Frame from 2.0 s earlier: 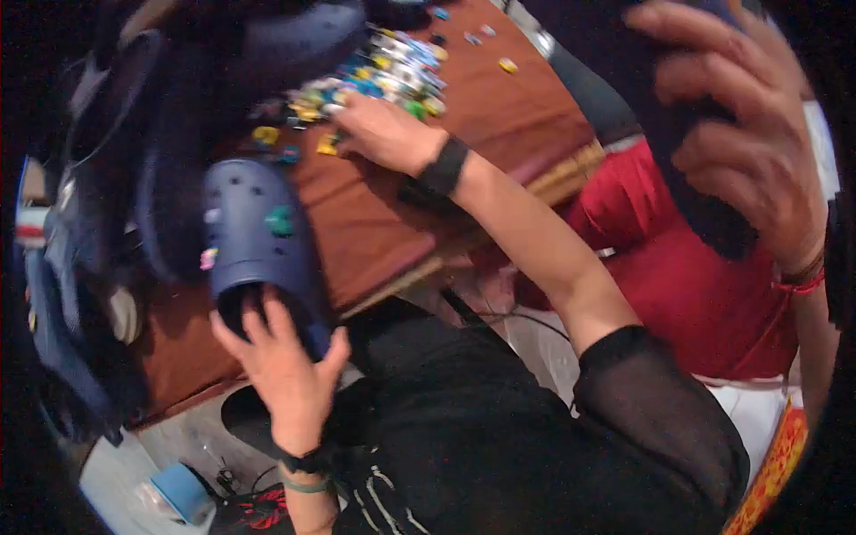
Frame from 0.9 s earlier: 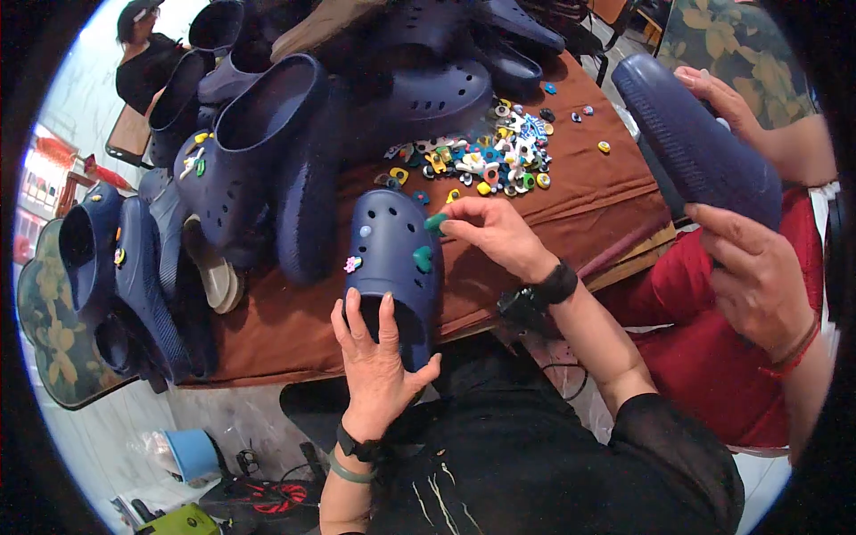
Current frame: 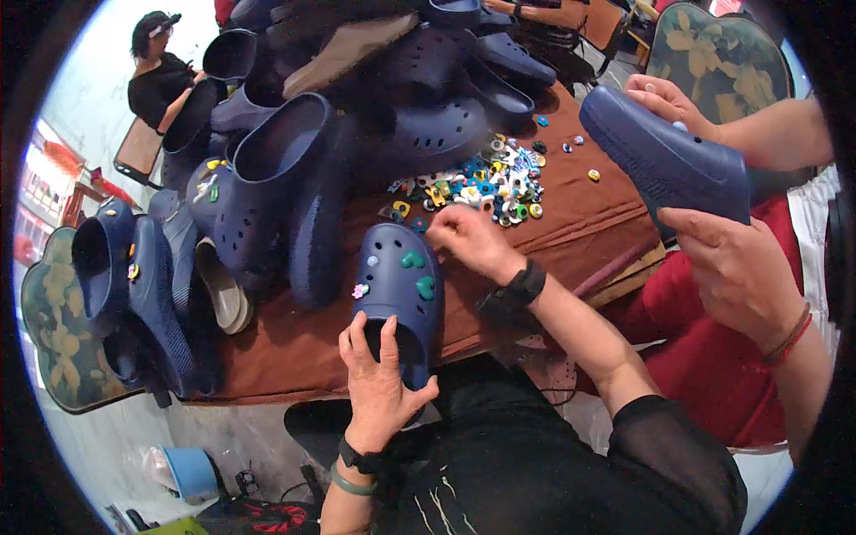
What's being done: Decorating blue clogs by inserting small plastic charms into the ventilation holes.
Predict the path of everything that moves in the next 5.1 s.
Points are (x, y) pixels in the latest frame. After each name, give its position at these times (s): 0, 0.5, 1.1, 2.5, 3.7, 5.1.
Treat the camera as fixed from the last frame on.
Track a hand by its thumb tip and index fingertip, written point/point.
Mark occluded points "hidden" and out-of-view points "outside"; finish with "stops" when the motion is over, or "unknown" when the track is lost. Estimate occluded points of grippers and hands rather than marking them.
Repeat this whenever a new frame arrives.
orange and green square charm: hidden hidden (443, 194) (408, 238) (403, 245) (411, 257)
right hand: (428, 236)/(432, 236) (435, 211)/(428, 206) (446, 217)/(448, 207) (399, 244)/(410, 228) (395, 248)/(405, 242) (462, 236)/(462, 229)

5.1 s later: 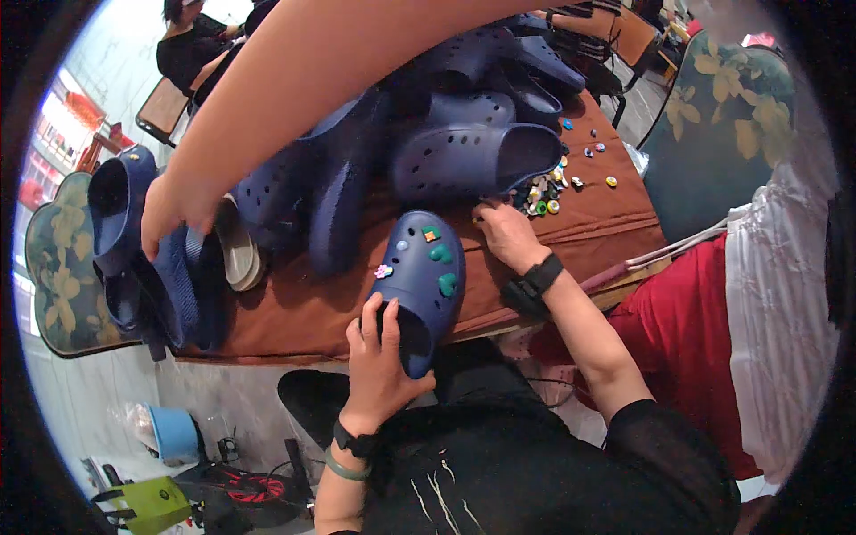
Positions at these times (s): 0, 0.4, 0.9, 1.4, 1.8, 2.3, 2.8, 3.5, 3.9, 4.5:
yellow and pink charm: (481, 211) (441, 297) (433, 301) stops
round red charm: hidden hidden hidden hidden hidden (490, 204) (415, 230) (414, 234) (419, 234) (432, 231)
right hand: (478, 223)/(478, 217) (448, 295)/(441, 293) (441, 306)/(443, 302) (446, 324)/(434, 307) (513, 219)/(511, 209) (484, 227)/(490, 212) (420, 233)/(410, 217) (440, 253)/(414, 236) (421, 227)/(421, 222) (431, 243)/(428, 218)

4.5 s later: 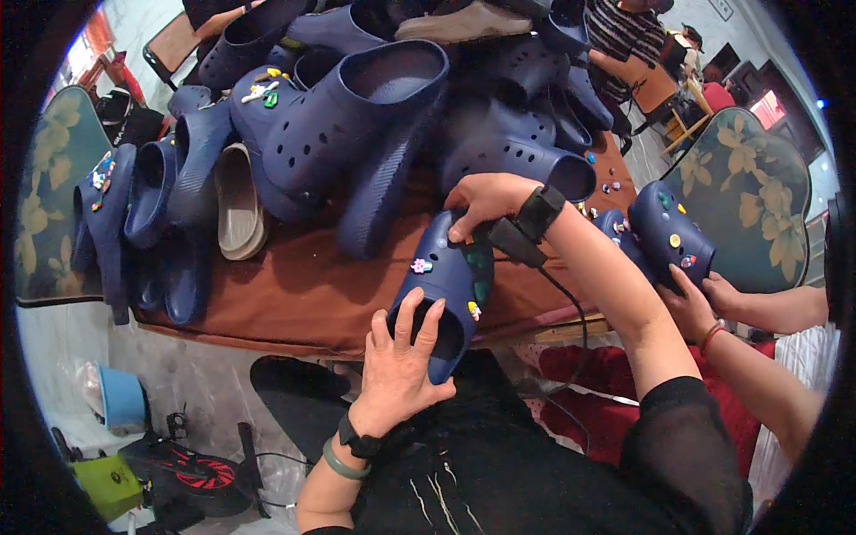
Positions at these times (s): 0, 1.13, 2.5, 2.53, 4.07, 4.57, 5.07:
navy clog with green and pink charms: (443, 290) (441, 290) (447, 290) (447, 289) (604, 263) (704, 260) (663, 261)
green charm: (477, 261) (477, 261) (477, 261) (477, 261) (652, 212) hidden hidden
yellow and pink charm: (473, 310) (473, 310) (473, 310) (473, 310) (656, 267) hidden hidden
round red charm: (459, 233) (455, 231) (459, 229) (460, 228) (630, 185) hidden hidden
left hand: (443, 379)/(441, 302) (441, 377)/(437, 299) (446, 381)/(443, 300) (445, 381)/(442, 300) (554, 351)/(568, 301) (497, 224)/(480, 154) (494, 168)/(493, 136)
right hand: (460, 244)/(454, 218) (454, 242)/(456, 222) (448, 224)/(452, 198) (447, 224)/(452, 197) (620, 294)/(652, 263) (775, 278)/(770, 219) (692, 304)/(706, 282)

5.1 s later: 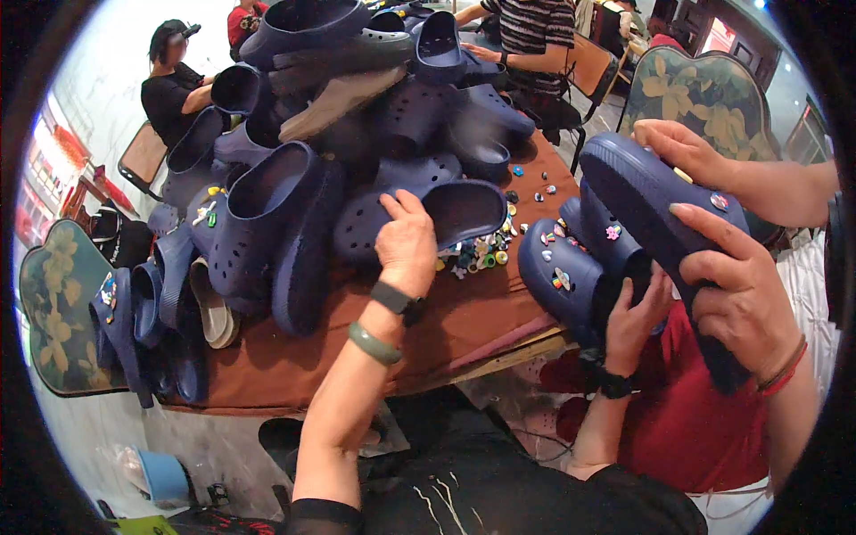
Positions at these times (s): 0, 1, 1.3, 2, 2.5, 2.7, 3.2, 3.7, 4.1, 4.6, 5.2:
navy clog: (421, 219) (385, 349) (396, 346) (394, 349) (392, 348) (390, 354) (387, 348) stops
white long-eared character charm: hidden (405, 292) (351, 329) (353, 338) (354, 337) (357, 336) stops
blue flower charm: hidden hidden hidden hidden hidden hidden hidden (463, 248) (427, 261) (382, 297) (381, 295)
left hand: (404, 222)/(392, 194) (440, 427)/(396, 369) (442, 424)/(423, 374) (433, 425)/(419, 374) (427, 427)/(414, 375) (420, 428)/(409, 376) (418, 426)/(405, 378) (422, 425)/(411, 376) stops
right hand: (662, 290)/(672, 259) (437, 296)/(432, 289) (383, 326)/(373, 319) (382, 336)/(373, 329) (381, 332)/(370, 328) (375, 342)/(366, 328) (473, 249)/(473, 240) (469, 251)/(458, 241) (422, 274)/(420, 257) (401, 307)/(386, 300) (389, 293)/(382, 292)

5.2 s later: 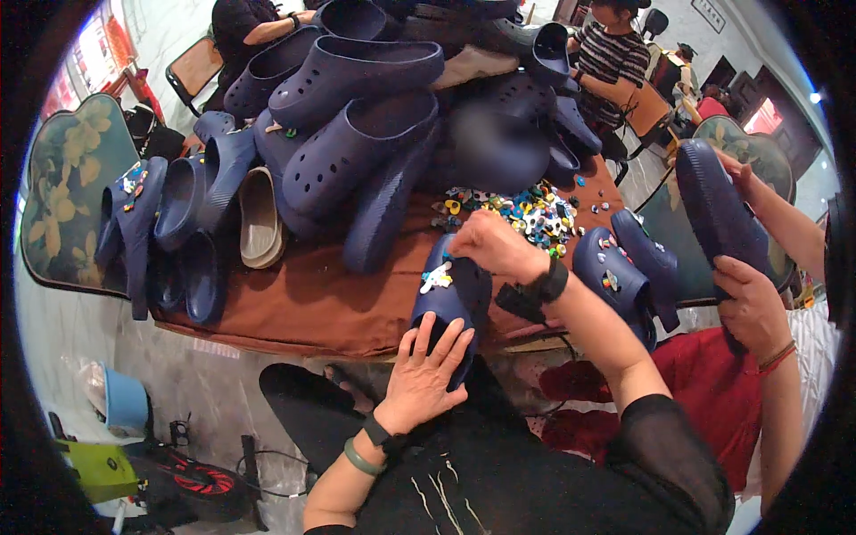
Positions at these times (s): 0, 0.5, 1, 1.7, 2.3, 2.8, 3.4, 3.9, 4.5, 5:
blue flower charm: (447, 254) (446, 255) (450, 251) (446, 255) (443, 253) (466, 319) (461, 320) (463, 321) (452, 321) (465, 316)
left hand: (462, 389)/(468, 334) (461, 389)/(468, 332) (458, 388)/(464, 333) (461, 391)/(467, 336) (462, 390)/(467, 335) (460, 386)/(455, 329) (456, 386)/(446, 323) stops
right hand: (459, 254)/(451, 251) (450, 264)/(440, 235) (451, 261)/(438, 234) (442, 260)/(434, 243) (447, 264)/(446, 251) (472, 321)/(470, 313) (473, 334)/(467, 316) (513, 296)/(510, 290) (454, 320)/(459, 311) (489, 324)/(486, 310)

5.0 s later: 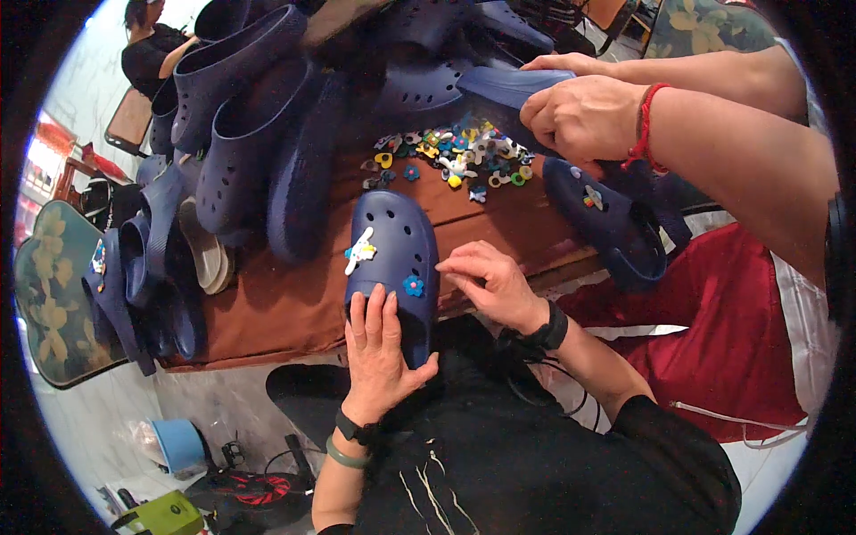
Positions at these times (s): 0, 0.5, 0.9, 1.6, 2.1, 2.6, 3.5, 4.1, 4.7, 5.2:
small white and blue charm: (477, 194) (475, 195) (420, 249) (414, 259) stops
yellow charm: (453, 181) (453, 181) (453, 181) (453, 181) (453, 181) (455, 181) (401, 232) stops
right hand: (450, 282)/(441, 268) (480, 206)/(478, 190) (438, 253)/(433, 241) (427, 260)/(427, 254) (416, 262)/(421, 216) (455, 189)/(458, 180) (425, 250)/(411, 229) (426, 215)/(421, 208) (440, 147)/(436, 136) (445, 155)/(443, 141)

